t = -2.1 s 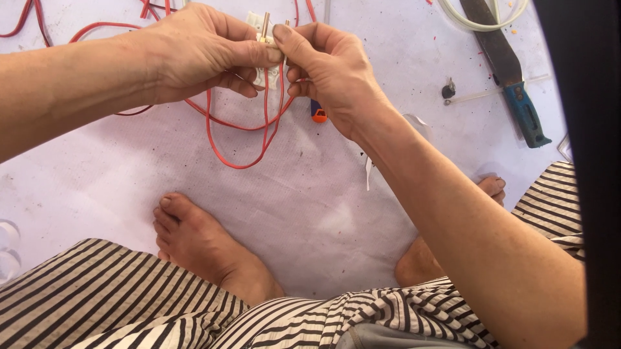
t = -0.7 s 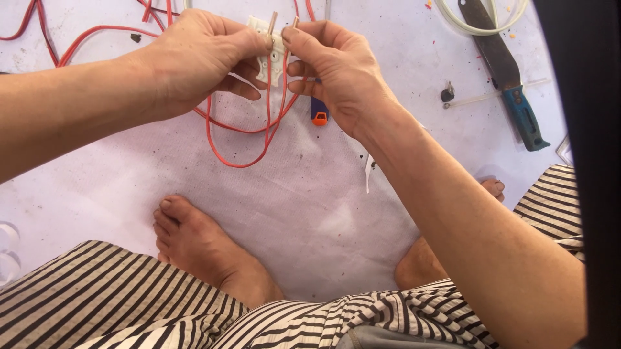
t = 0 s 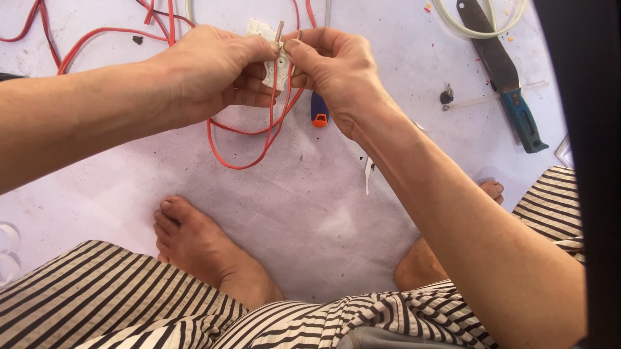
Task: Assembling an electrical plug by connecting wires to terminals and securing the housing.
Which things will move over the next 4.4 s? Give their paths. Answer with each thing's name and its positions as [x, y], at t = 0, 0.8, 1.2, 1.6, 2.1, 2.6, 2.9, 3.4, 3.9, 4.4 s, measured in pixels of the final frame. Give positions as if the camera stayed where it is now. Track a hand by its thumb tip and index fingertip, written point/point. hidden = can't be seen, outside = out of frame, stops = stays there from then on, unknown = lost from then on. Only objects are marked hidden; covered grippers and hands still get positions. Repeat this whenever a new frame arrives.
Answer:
left hand: [275, 51]/[273, 67] [273, 58]/[274, 66] [274, 56]/[276, 61] [272, 56]/[277, 57] [270, 50]/[277, 55] [274, 60]/[277, 68] [272, 62]/[279, 68] [280, 70]/[286, 65] stops

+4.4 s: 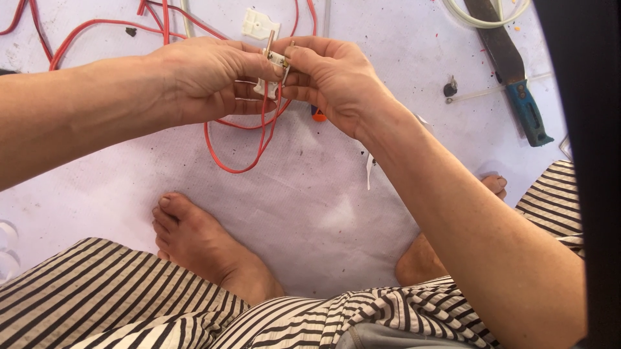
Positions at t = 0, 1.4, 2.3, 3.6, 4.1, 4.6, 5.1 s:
left hand: [275, 72]/[279, 65] [262, 68]/[273, 69] [266, 69]/[272, 73] [274, 75]/[274, 73] [268, 72]/[270, 69] [268, 66]/[272, 63] [270, 72]/[272, 72]
right hand: [289, 51]/[276, 48] [280, 59]/[270, 56] [280, 61]/[272, 62] [285, 59]/[278, 62] [283, 60]/[278, 57] [283, 61]/[280, 66] [278, 57]/[277, 62]

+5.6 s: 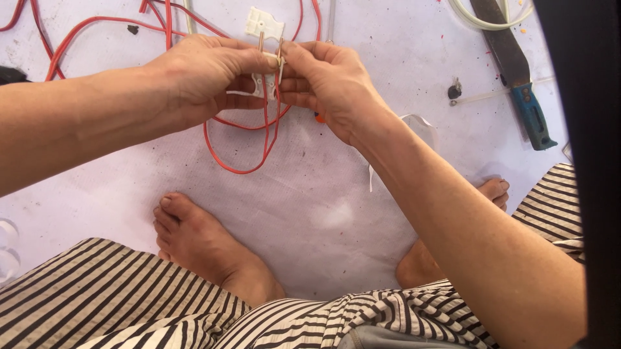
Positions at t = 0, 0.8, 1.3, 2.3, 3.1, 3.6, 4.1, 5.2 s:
white plug base with brass pins: [267, 78] [263, 76] [261, 77] [267, 76] [276, 69] [277, 73] [279, 80] [279, 81]
red electrical cable: [240, 172] [238, 170] [243, 169] [249, 167] [256, 164] stops
left hand: [271, 65]/[276, 65] [267, 60]/[272, 55] [260, 65]/[265, 58] [266, 63]/[264, 63] [270, 48]/[271, 54] [261, 60]/[264, 64] [263, 67]/[273, 67] [265, 69]/[271, 69]
right hand: [284, 52]/[279, 59] [282, 58]/[276, 68] [273, 75]/[270, 70] [279, 63]/[276, 69] [289, 58]/[283, 57] [287, 64]/[282, 64] [288, 70]/[281, 70] [287, 70]/[279, 72]

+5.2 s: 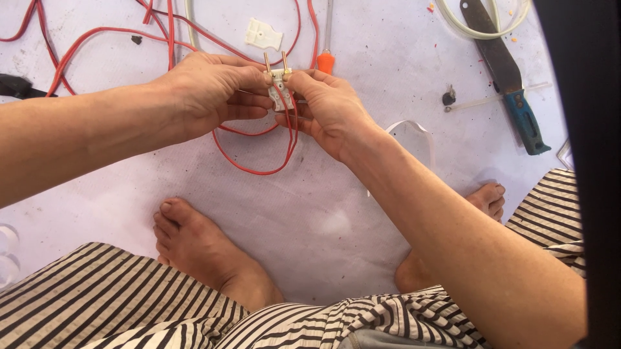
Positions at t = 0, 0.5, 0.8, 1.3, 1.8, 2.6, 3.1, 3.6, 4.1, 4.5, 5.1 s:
white plug base with brass pins: [280, 89] [290, 84] [292, 79] [293, 83] [289, 84] [288, 88] [281, 85] [280, 84] [276, 83] [280, 84] [279, 89]
white plug cover: [264, 35] [262, 39] [254, 26] [254, 55] [271, 83] [278, 82] [264, 80] [236, 77] hidden hidden hidden
left hand: [267, 78]/[273, 78] [247, 41]/[253, 24] [240, 40]/[249, 21] [239, 38]/[247, 58] [251, 81]/[263, 83] [263, 78]/[255, 61] [247, 72]/[265, 63] [265, 42]/[259, 48] [270, 56]/[275, 51] [265, 61]/[263, 59] [265, 67]/[270, 69]
right hand: [288, 79]/[281, 81] [301, 72]/[294, 77] [301, 68]/[293, 73] [302, 71]/[293, 75] [295, 73]/[286, 75] [291, 77]/[282, 75] [290, 74]/[282, 75] [293, 72]/[286, 74] [289, 72]/[283, 71] stops

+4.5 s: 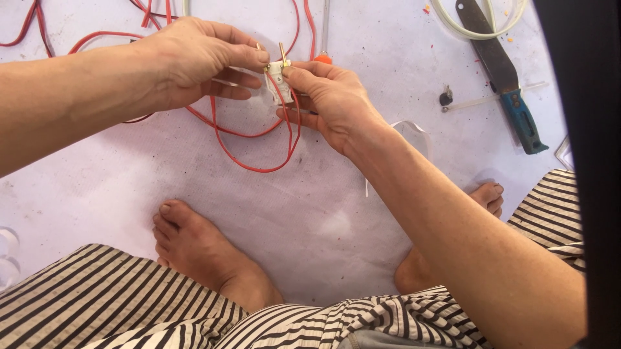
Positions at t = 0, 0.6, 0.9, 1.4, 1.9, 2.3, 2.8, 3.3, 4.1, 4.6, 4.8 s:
white plug base with brass pins: [278, 82] [278, 87] [277, 87] [278, 86] [273, 85] [271, 83] [276, 86] [279, 85] [293, 71] [295, 72] [296, 78]
white plug cover: hidden hidden hidden hidden hidden hidden hidden hidden [230, 65] [250, 49] [280, 54]
red electrical cable: [262, 171] [266, 171] [267, 171] [267, 170] [266, 169] [266, 169] [274, 170] [276, 168] [279, 161] stops
left hand: [264, 59]/[262, 57] [264, 65]/[269, 67] [264, 67]/[265, 63] [274, 66]/[270, 63] [275, 59]/[278, 57] [275, 59]/[276, 59] [279, 60]/[281, 61] [278, 59]/[281, 63] [228, 62]/[217, 43] [261, 68]/[246, 34] [291, 77]/[282, 38]
right hand: [290, 70]/[282, 71] [288, 73]/[281, 74] [287, 74]/[279, 75] [287, 70]/[280, 75] [280, 72]/[271, 74] [276, 73]/[276, 84] [280, 74]/[280, 82] [281, 71]/[283, 82] [295, 61]/[305, 73] [296, 61]/[302, 72] [300, 61]/[300, 69]

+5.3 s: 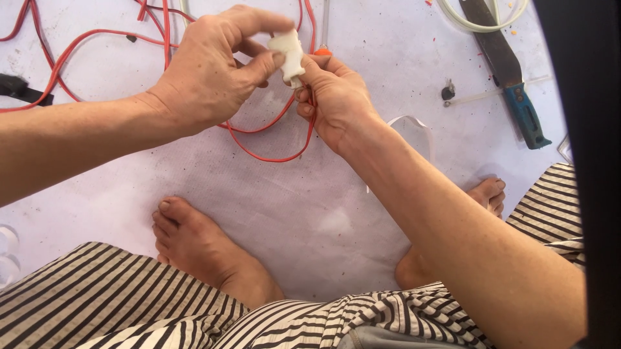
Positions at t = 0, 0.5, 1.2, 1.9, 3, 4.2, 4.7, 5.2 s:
white plug base with brass pins: [296, 80] [294, 79] [296, 73] [292, 60] [292, 42] [294, 59] [297, 50] [298, 43]
white plug cover: [288, 55] [284, 62] [288, 54] [280, 46] [272, 35] [285, 56] [286, 47] [236, 23]
left hand: [273, 61]/[288, 28] [271, 57]/[275, 48] [267, 58]/[267, 64] [258, 50]/[261, 51] [255, 38]/[270, 28] [270, 55]/[280, 37] [271, 46]/[277, 25] [228, 49]/[233, 19]
right hand: [300, 54]/[302, 64] [298, 63]/[295, 66] [297, 56]/[295, 61] [304, 41]/[293, 49] [305, 37]/[297, 40] [298, 50]/[301, 55] [304, 41]/[307, 48] [308, 41]/[309, 31]

